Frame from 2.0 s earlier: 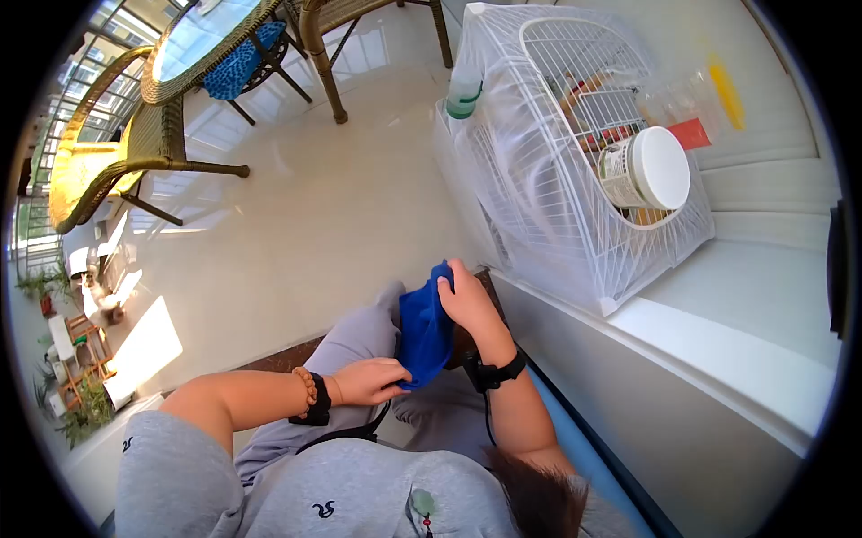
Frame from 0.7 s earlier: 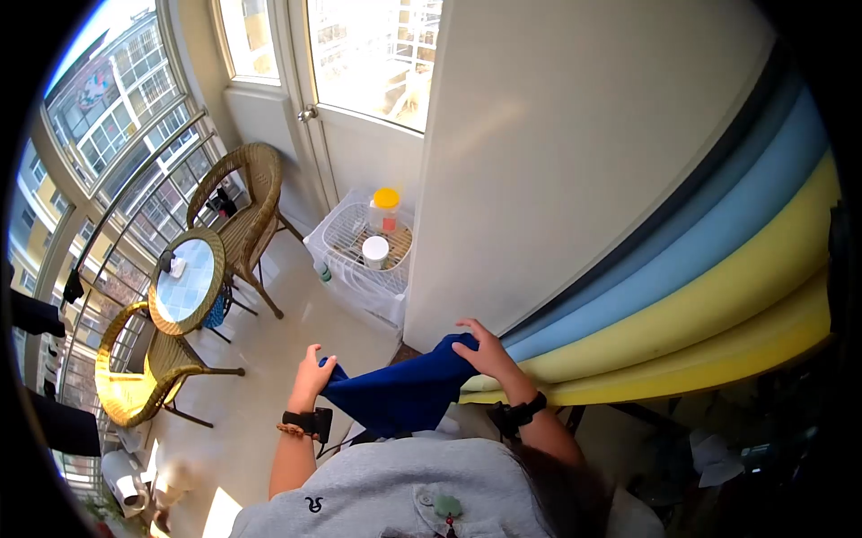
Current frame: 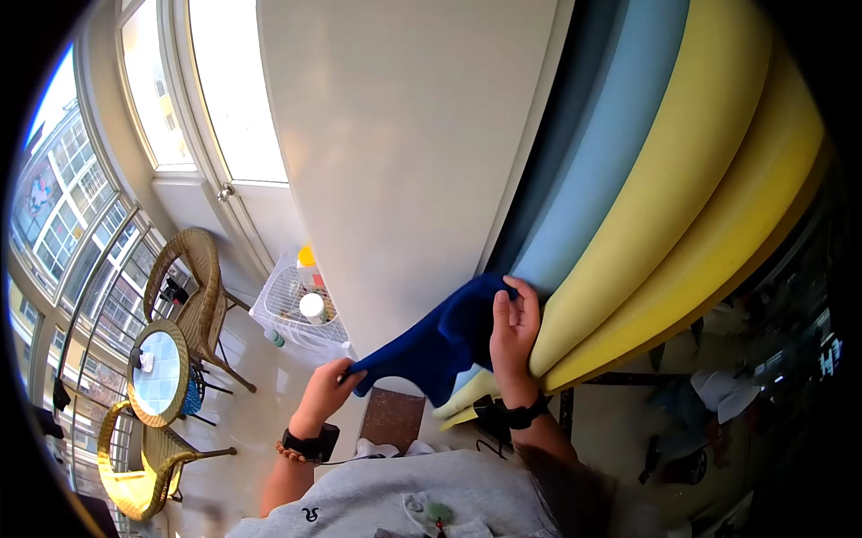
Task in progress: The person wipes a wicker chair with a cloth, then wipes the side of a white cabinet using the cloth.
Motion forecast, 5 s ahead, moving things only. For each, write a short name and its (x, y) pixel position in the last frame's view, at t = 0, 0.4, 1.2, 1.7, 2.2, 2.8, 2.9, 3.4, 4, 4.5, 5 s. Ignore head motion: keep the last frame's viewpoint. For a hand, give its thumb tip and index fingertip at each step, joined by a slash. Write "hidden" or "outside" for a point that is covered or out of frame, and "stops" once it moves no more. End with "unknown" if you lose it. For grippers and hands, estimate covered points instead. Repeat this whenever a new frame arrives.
blue cloth: (438, 343) (488, 185) (532, 82) (535, 24) (538, 29) (510, 161) (503, 177) (502, 196) (467, 259) (464, 265) (469, 269)
left hand: (362, 373)/(355, 372) (419, 287)/(412, 256) (460, 276)/(466, 249) (483, 240)/(492, 202) (498, 209)/(495, 166) (463, 284)/(450, 255) (460, 296)/(445, 260) (478, 287)/(470, 251) (447, 288)/(440, 261) (462, 299)/(457, 268) (460, 295)/(457, 265)
right hand: (495, 294)/(503, 279) (525, 108)/(568, 64) (536, 79)/(581, 27) (548, 8)/outside outside (519, 157)/(557, 111) (516, 168)/(556, 124) (518, 173)/(538, 128) (511, 189)/(530, 156) (484, 251)/(503, 212) (491, 242)/(503, 211)

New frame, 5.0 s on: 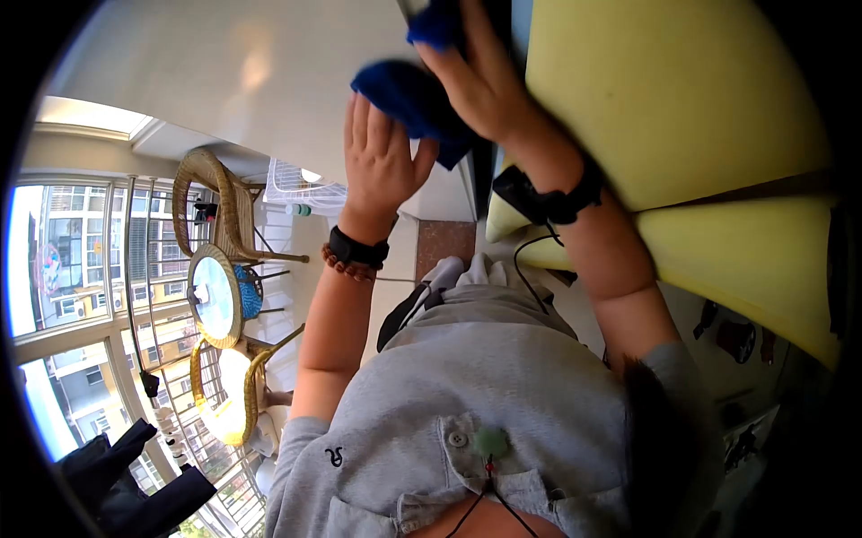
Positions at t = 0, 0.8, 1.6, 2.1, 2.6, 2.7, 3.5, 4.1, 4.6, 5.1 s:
blue cloth: (415, 97) (432, 140) (449, 188) (451, 226) (374, 305) (371, 312) (364, 283) (386, 284) (383, 286) (364, 298)
left hand: (429, 133)/(405, 92) (444, 165)/(435, 135) (435, 199)/(426, 177) (439, 247)/(442, 231) (372, 329)/(373, 307) (363, 331)/(364, 319) (324, 314)/(326, 301) (352, 312)/(350, 291) (352, 313)/(356, 295) (359, 300)/(340, 272)
right hand: (423, 43)/outside (448, 128)/(459, 83) (464, 147)/(464, 153) (456, 183)/(443, 174) (357, 273)/(345, 277) (353, 275)/(341, 280) (391, 231)/(385, 229) (405, 244)/(405, 243) (405, 240)/(411, 236) (388, 317)/(382, 307)

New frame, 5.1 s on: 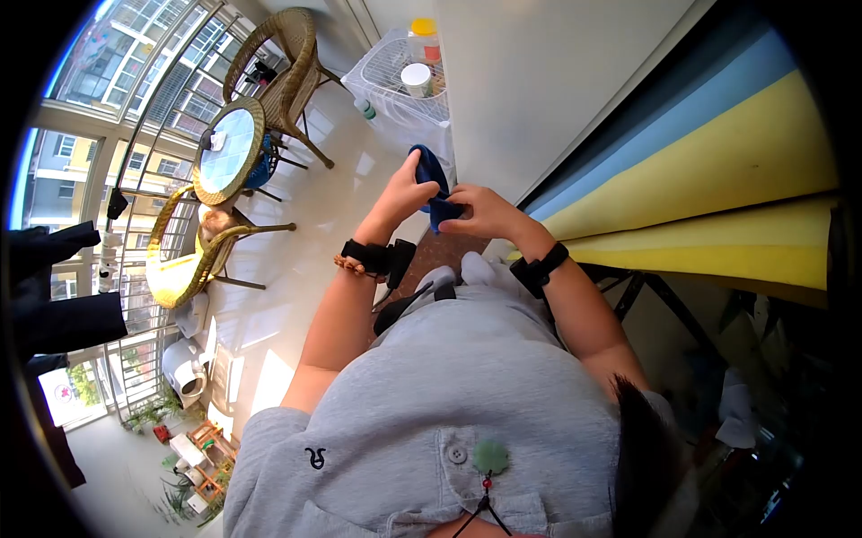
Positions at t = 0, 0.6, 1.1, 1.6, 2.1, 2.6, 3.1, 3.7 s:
blue cloth: (435, 188) (557, 136) (648, 37) hidden hidden (630, 64) (685, 46) (603, 104)
yellow and blue curtain: (694, 182) (694, 182) (694, 182) (694, 182) (694, 182) (694, 182) (694, 182) (747, 188)
left hand: (432, 185)/(419, 155) (510, 117)/(494, 105) (633, 51)/(621, 24) (697, 1)/outside unknown
right hand: (450, 218)/(446, 207) (612, 116)/(621, 109) (667, 51)/(684, 37) unknown

